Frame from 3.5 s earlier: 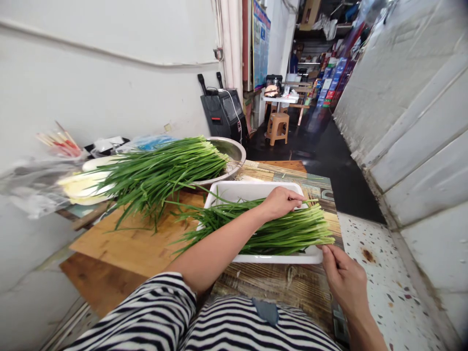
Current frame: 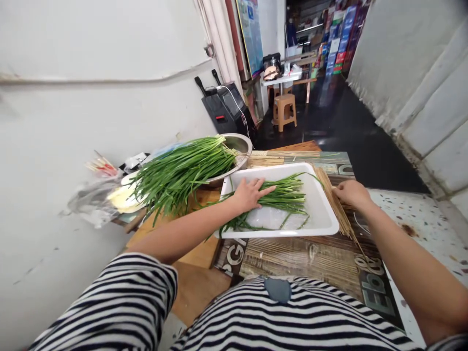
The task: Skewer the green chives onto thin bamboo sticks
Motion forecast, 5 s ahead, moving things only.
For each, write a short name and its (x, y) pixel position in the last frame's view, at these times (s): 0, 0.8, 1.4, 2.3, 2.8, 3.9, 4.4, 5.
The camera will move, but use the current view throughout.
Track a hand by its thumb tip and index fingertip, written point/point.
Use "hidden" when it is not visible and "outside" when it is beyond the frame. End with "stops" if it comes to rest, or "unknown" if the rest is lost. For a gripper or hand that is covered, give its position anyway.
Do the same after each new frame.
thin bamboo skewer: (334, 191) (338, 177) (315, 202) (310, 196) (310, 196) (309, 196) (316, 194) (318, 205)
small bunch of green chives: hidden hidden (260, 192) (265, 188) (265, 188) (266, 188) (277, 191) (278, 219)
left hand: (264, 208)/(276, 188) (281, 181)/(281, 183) (288, 170)/(292, 169) (290, 169)/(295, 169) (290, 168)/(294, 170) (292, 169)/(297, 172) (304, 181)/(311, 178) (286, 188)/(286, 187)
right hand: (332, 190)/(334, 196) (334, 178)/(333, 174) (315, 203)/(312, 193) (315, 204)/(310, 196) (315, 205)/(310, 197) (313, 206)/(311, 201) (318, 203)/(317, 201) (321, 209)/(321, 209)

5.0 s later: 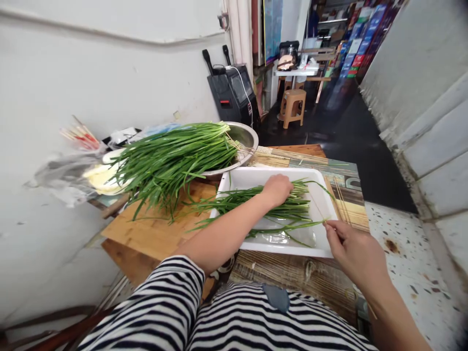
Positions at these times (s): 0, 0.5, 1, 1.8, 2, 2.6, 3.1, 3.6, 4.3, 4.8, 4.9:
left hand: (289, 195)/(289, 193) (291, 183)/(288, 187) (296, 178)/(296, 185) (297, 184)/(300, 180) (297, 184)/(300, 180) (298, 185)/(300, 182) (311, 201)/(315, 198) (289, 187)/(287, 187) (299, 183)/(302, 182) stops

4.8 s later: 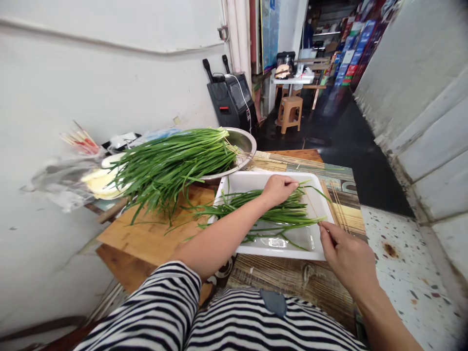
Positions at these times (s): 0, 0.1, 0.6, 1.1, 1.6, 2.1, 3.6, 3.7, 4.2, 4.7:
small bunch of green chives: (276, 226) (276, 226) (276, 226) (277, 224) (283, 220) stops
left hand: (297, 185)/(300, 185) (298, 186)/(301, 185) (297, 185)/(301, 185) (299, 188)/(302, 186) (297, 192)/(300, 196) (289, 193)/(289, 195) (299, 186)/(302, 183) (299, 187)/(303, 184) (306, 201)/(313, 201) (286, 191)/(284, 195)

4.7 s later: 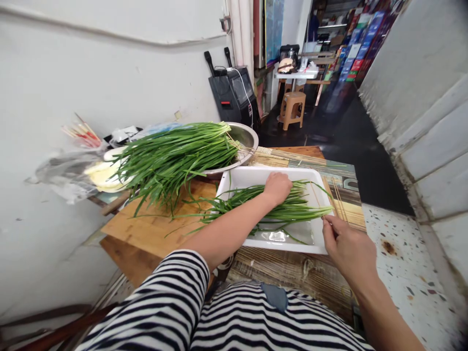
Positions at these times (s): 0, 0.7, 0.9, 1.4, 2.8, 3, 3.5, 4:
left hand: (288, 187)/(286, 190) (299, 180)/(305, 179) (301, 179)/(305, 178) (301, 180)/(304, 179) (287, 186)/(284, 185) (291, 184)/(289, 188) (291, 177)/(294, 179) (296, 190)/(294, 192)

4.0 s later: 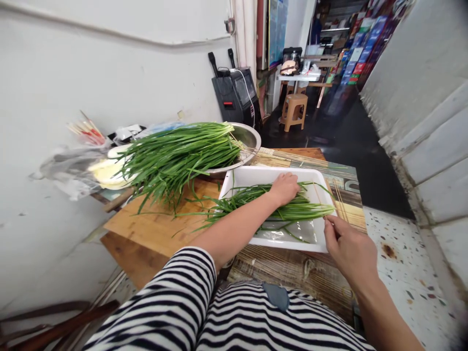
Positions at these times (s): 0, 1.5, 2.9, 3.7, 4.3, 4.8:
left hand: (297, 191)/(296, 193) (306, 181)/(308, 178) (305, 180)/(307, 177) (307, 181)/(309, 178) (315, 204)/(322, 201) (295, 193)/(291, 193)

